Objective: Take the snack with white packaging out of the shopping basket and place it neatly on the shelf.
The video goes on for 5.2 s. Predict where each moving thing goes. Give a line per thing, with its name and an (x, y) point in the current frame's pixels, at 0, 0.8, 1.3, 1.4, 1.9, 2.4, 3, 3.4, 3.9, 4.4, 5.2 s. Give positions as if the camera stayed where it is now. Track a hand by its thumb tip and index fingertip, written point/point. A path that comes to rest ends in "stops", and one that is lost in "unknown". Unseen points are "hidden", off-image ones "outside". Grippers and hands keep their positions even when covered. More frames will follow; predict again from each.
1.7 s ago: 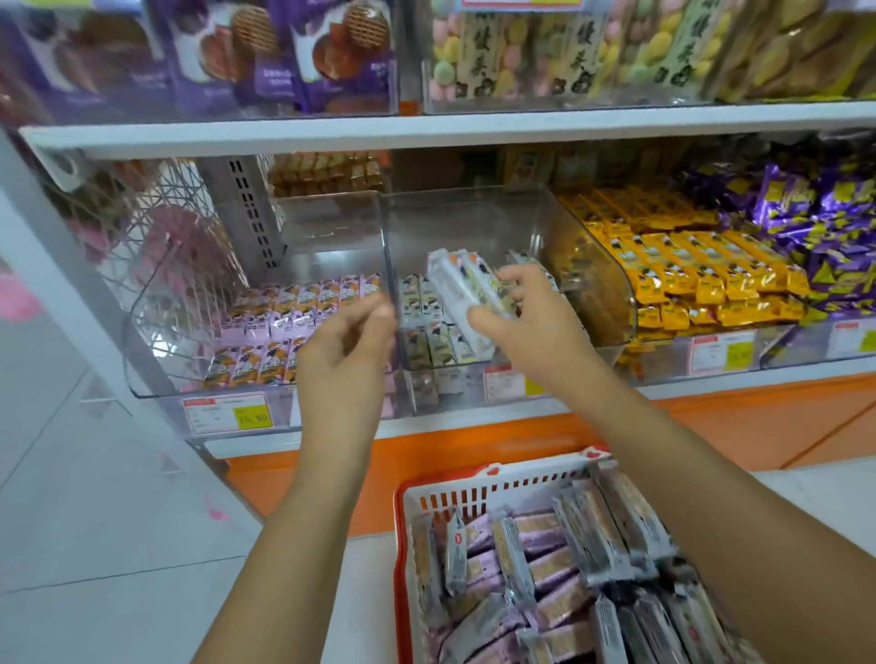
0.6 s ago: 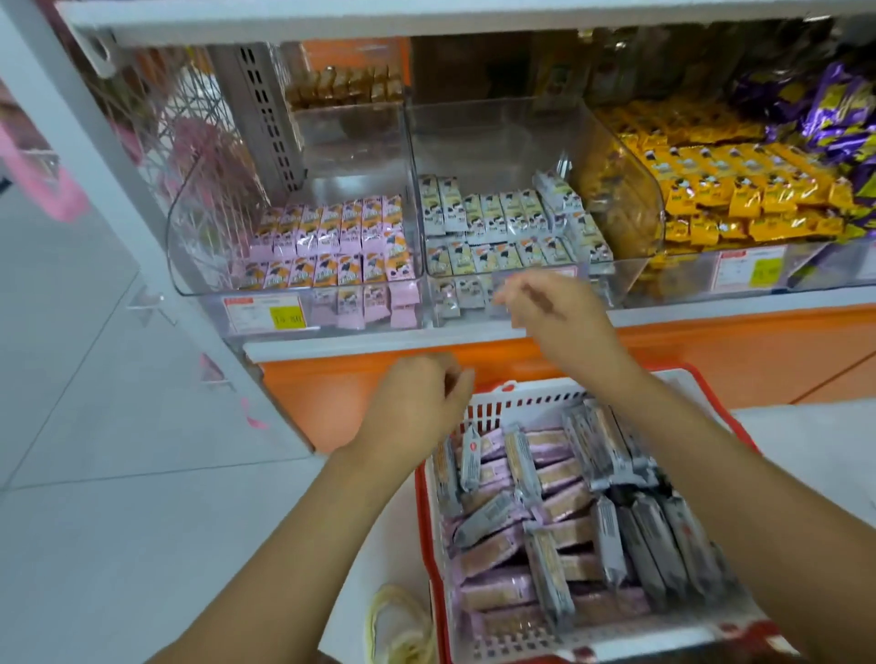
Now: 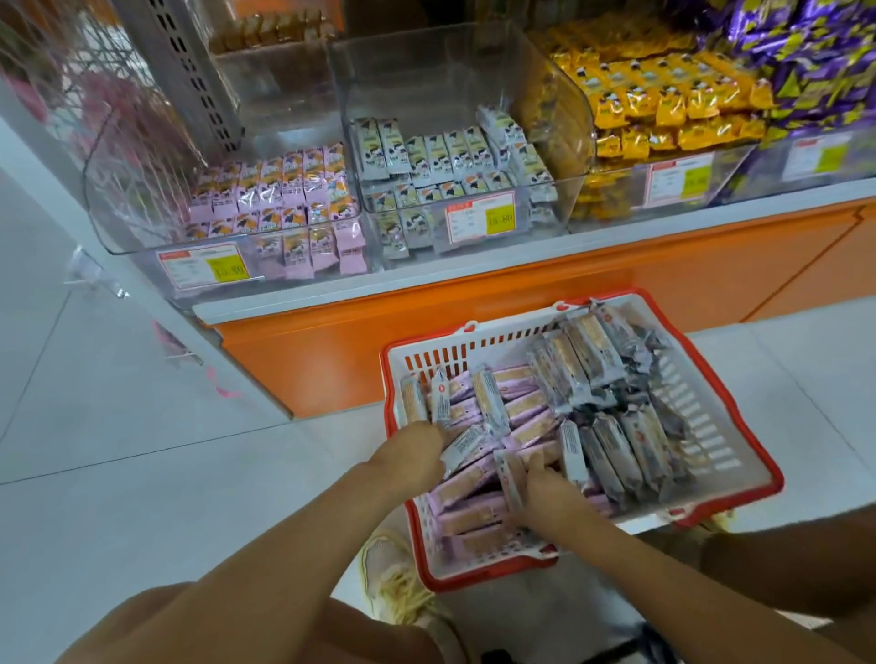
pair of white snack packs: (487, 465) (517, 420) (530, 339) (525, 330) (461, 177) (430, 142) stops
pair of white snack packs: (427, 400) (427, 400) (427, 400) (427, 400) (427, 400) (427, 400) (427, 400) (427, 400) (423, 407) (421, 405) (495, 352)
left hand: (438, 458)/(442, 440) (469, 434)/(460, 449) (517, 347)/(518, 332) (513, 332)/(513, 306) (461, 200)/(460, 203) (362, 192)/(343, 158) (377, 205)/(392, 202) (370, 414)/(379, 423) (375, 455)/(379, 466) (377, 454)/(383, 460) (488, 347)/(486, 348)
right hand: (504, 513)/(539, 457) (565, 395)/(542, 391) (561, 341)/(542, 301) (557, 323)/(537, 282) (452, 223)/(469, 165) (404, 123)/(443, 137) (437, 120)/(446, 134) (443, 396)/(444, 384) (422, 451)/(408, 390) (453, 426)/(409, 394) (510, 364)/(505, 331)

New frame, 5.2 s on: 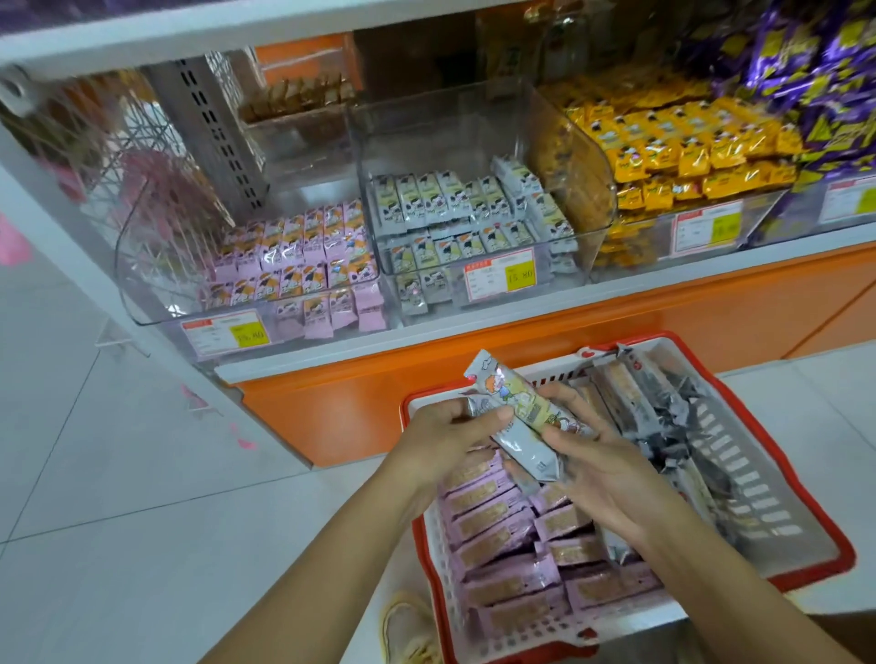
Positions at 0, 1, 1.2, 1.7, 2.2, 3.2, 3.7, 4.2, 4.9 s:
pair of white snack packs: (520, 418) (508, 297) (479, 227) (491, 166) (487, 186) stops
pair of white snack packs: hidden hidden hidden hidden hidden (624, 390) (623, 386) (541, 424) (445, 294)
left hand: (512, 411)/(510, 408) (492, 312)/(483, 304) (468, 241)/(471, 241) (403, 274)/(370, 234) (407, 269)/(374, 235) (468, 513)/(449, 526) (467, 509)/(444, 520) (535, 411)/(524, 417) (443, 277)/(455, 287)
right hand: (538, 436)/(530, 396) (500, 352)/(521, 275) (477, 267)/(498, 196) (475, 167)/(503, 148) (472, 171)/(486, 160) (604, 433)/(643, 378) (612, 410)/(629, 383) (574, 412)/(528, 416) (454, 331)/(456, 268)

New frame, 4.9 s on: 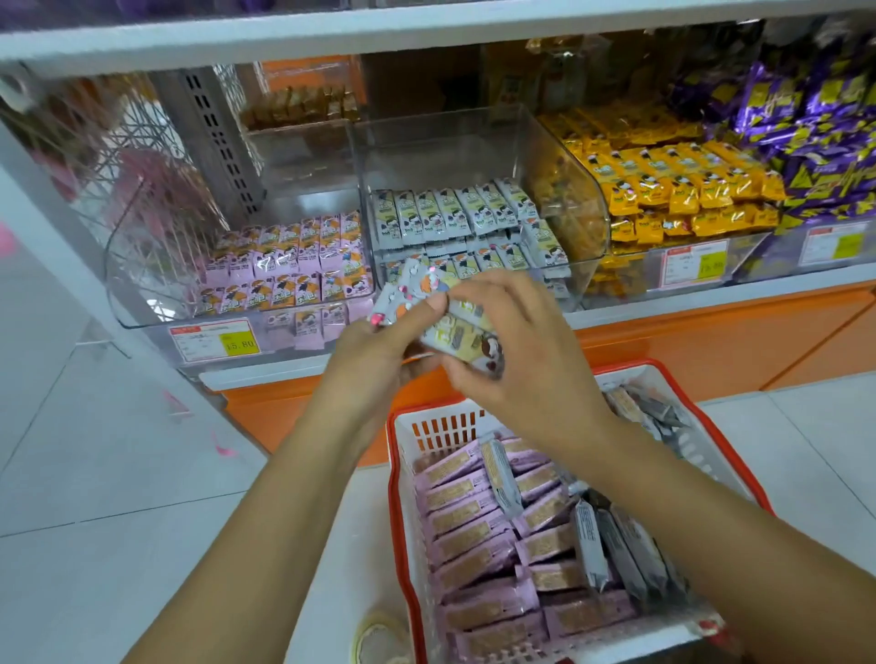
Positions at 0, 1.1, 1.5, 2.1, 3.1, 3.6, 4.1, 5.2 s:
pair of white snack packs: (441, 315) (408, 266) stops
pair of white snack packs: hidden hidden (640, 544) (634, 547) (607, 531) (559, 439) (497, 375) (461, 257)
left hand: (440, 299)/(450, 309) (382, 286)/(402, 311) (492, 490)/(466, 509) (449, 543)/(437, 547) (529, 550)/(516, 521) (550, 456)/(549, 441) (504, 381)/(516, 382) (410, 312)/(375, 262)
right hand: (448, 353)/(453, 290) (467, 239)/(466, 258) (656, 473)/(664, 497) (612, 515)/(614, 494) (588, 521)/(639, 530) (555, 363)/(611, 405) (503, 367)/(506, 343) (454, 233)/(475, 250)

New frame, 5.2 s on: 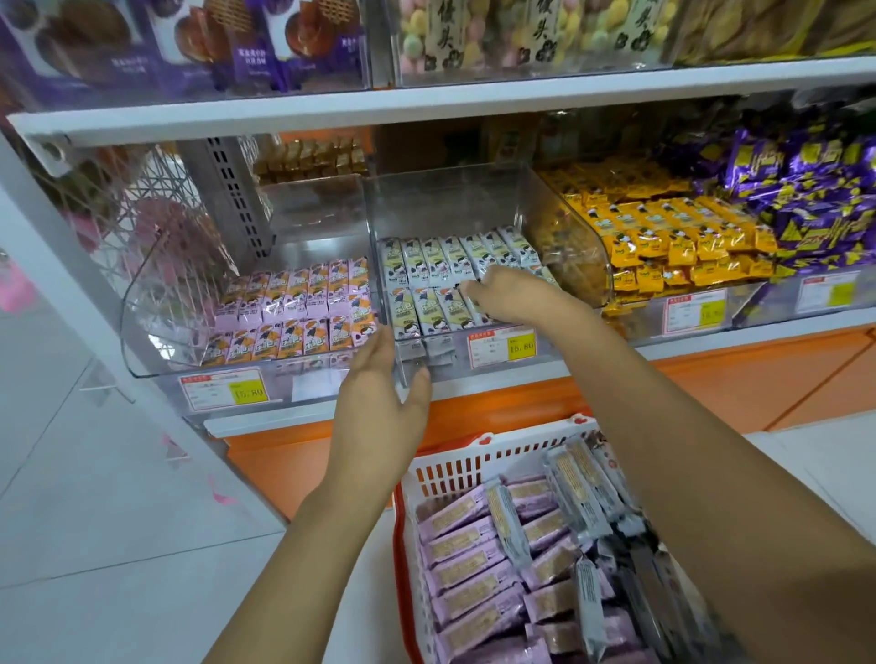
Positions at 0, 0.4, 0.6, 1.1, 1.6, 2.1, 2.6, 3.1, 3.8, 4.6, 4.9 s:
pair of white snack packs: (582, 489) (582, 489) (582, 489) (583, 478) (555, 548) (512, 493) (512, 282) (513, 291) (516, 300) stops
pair of white snack packs: hidden hidden hidden hidden hidden hidden (531, 520) (531, 520) (531, 520) (516, 506) (514, 514)
left hand: (420, 361)/(386, 312) (480, 456)/(478, 476) (454, 526)/(448, 544) (450, 555)/(433, 571) (532, 501)/(515, 460) (512, 461)/(507, 473) (429, 322)/(431, 324) (392, 330)/(385, 309) (430, 384)/(440, 398) (428, 541)/(410, 542) (429, 547)/(412, 546)
right hand: (461, 281)/(480, 296) (566, 387)/(591, 413) (576, 484)/(599, 454) (557, 495)/(575, 450) (570, 533)/(518, 521) (533, 492)/(532, 465) (508, 308)/(528, 251) (496, 286)/(533, 254) (530, 291)/(526, 295) (489, 527)/(532, 479) (497, 543)/(535, 488)

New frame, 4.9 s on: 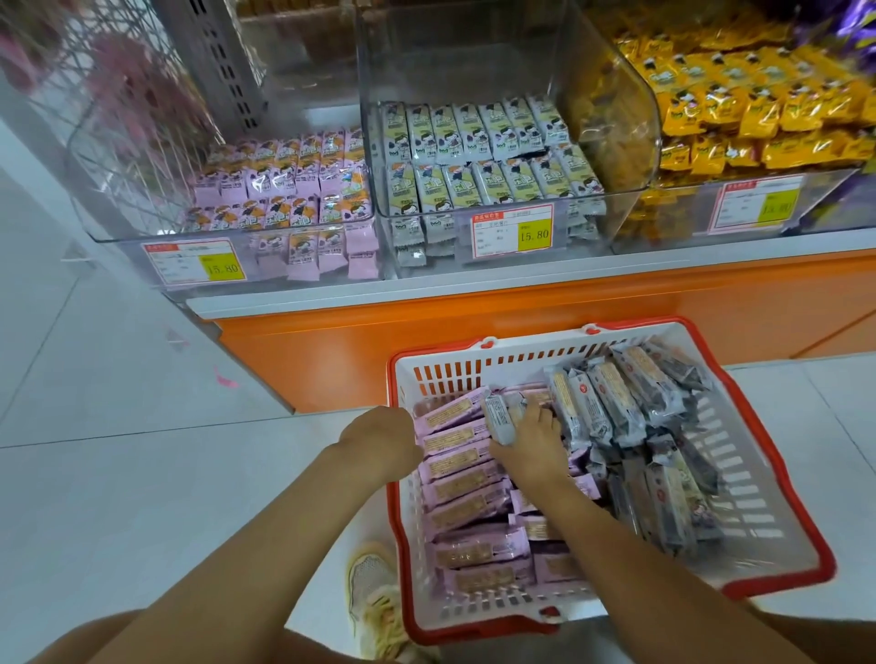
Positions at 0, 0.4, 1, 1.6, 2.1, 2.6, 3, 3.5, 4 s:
pair of white snack packs: (509, 418) (519, 443) (537, 415) (522, 394) (476, 277) (423, 111) (402, 109) stops
left hand: (419, 440)/(403, 438) (513, 409)/(501, 408) (525, 403)/(528, 367) (509, 361)/(517, 357) (472, 241)/(475, 263) (381, 178)/(370, 163) (381, 185)/(371, 162) (470, 340)/(450, 370) (438, 492)/(424, 499)
right hand: (490, 442)/(535, 395) (521, 416)/(473, 421) (561, 393)/(488, 387) (562, 378)/(531, 377) (459, 337)/(486, 234) (418, 112)/(456, 112) (398, 87)/(402, 80) (514, 285)/(550, 321) (554, 524)/(585, 523)

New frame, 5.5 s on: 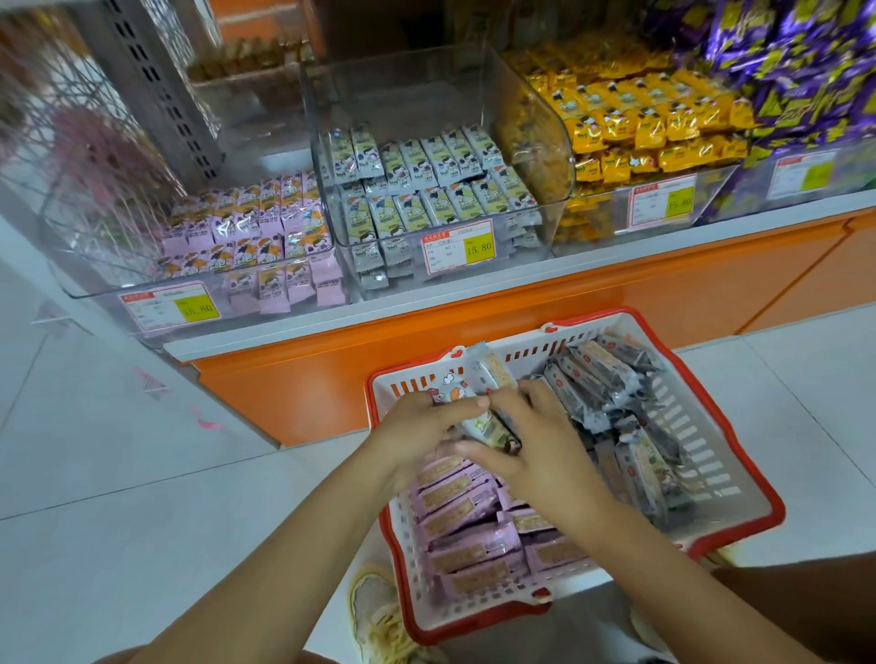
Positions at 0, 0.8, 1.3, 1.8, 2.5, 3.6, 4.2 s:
pair of white snack packs: (482, 404) (457, 340) (420, 124) (391, 142) (400, 145) stops
pair of white snack packs: hidden hidden (530, 425) (530, 425) (530, 425) (510, 415) (491, 260)
left hand: (490, 403)/(477, 415) (452, 333)/(462, 330) (318, 201)/(293, 180) (331, 219)/(317, 199) (419, 421)/(406, 440) (411, 454)/(397, 459) (332, 253)/(321, 240)
right hand: (458, 442)/(474, 410) (451, 387)/(463, 316) (422, 146)/(433, 100) (378, 118)/(389, 124) (544, 374)/(548, 379) (506, 433)/(527, 396) (488, 300)/(506, 242)

